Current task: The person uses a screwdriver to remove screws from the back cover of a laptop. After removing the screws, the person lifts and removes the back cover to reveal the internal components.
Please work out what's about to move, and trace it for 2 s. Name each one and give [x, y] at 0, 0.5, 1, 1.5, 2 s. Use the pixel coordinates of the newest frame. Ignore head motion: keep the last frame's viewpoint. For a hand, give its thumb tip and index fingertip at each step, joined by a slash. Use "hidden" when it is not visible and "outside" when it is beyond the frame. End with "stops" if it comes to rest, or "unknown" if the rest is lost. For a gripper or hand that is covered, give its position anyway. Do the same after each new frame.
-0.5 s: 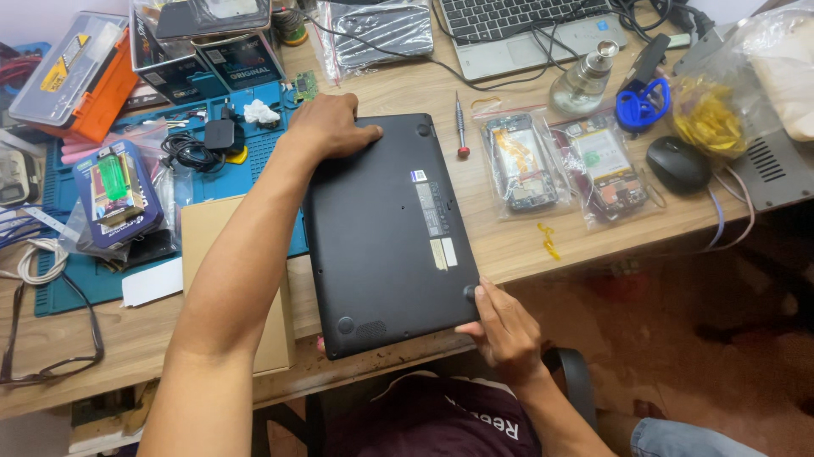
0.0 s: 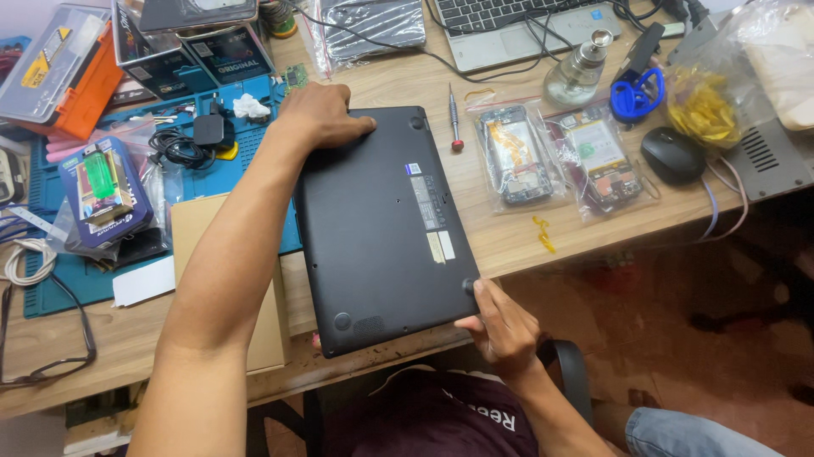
black laptop back cover: [383, 228] [384, 228] [386, 214] [397, 163] [421, 76]
left hand: [371, 122]/[343, 117] [368, 121]/[344, 118] [355, 106]/[324, 106] [301, 104]/[265, 125] [225, 199]/[240, 194]
right hand: [458, 323]/[477, 285] [463, 321]/[482, 286] [469, 312]/[486, 272] [493, 229]/[509, 178] [529, 100]/[549, 46]

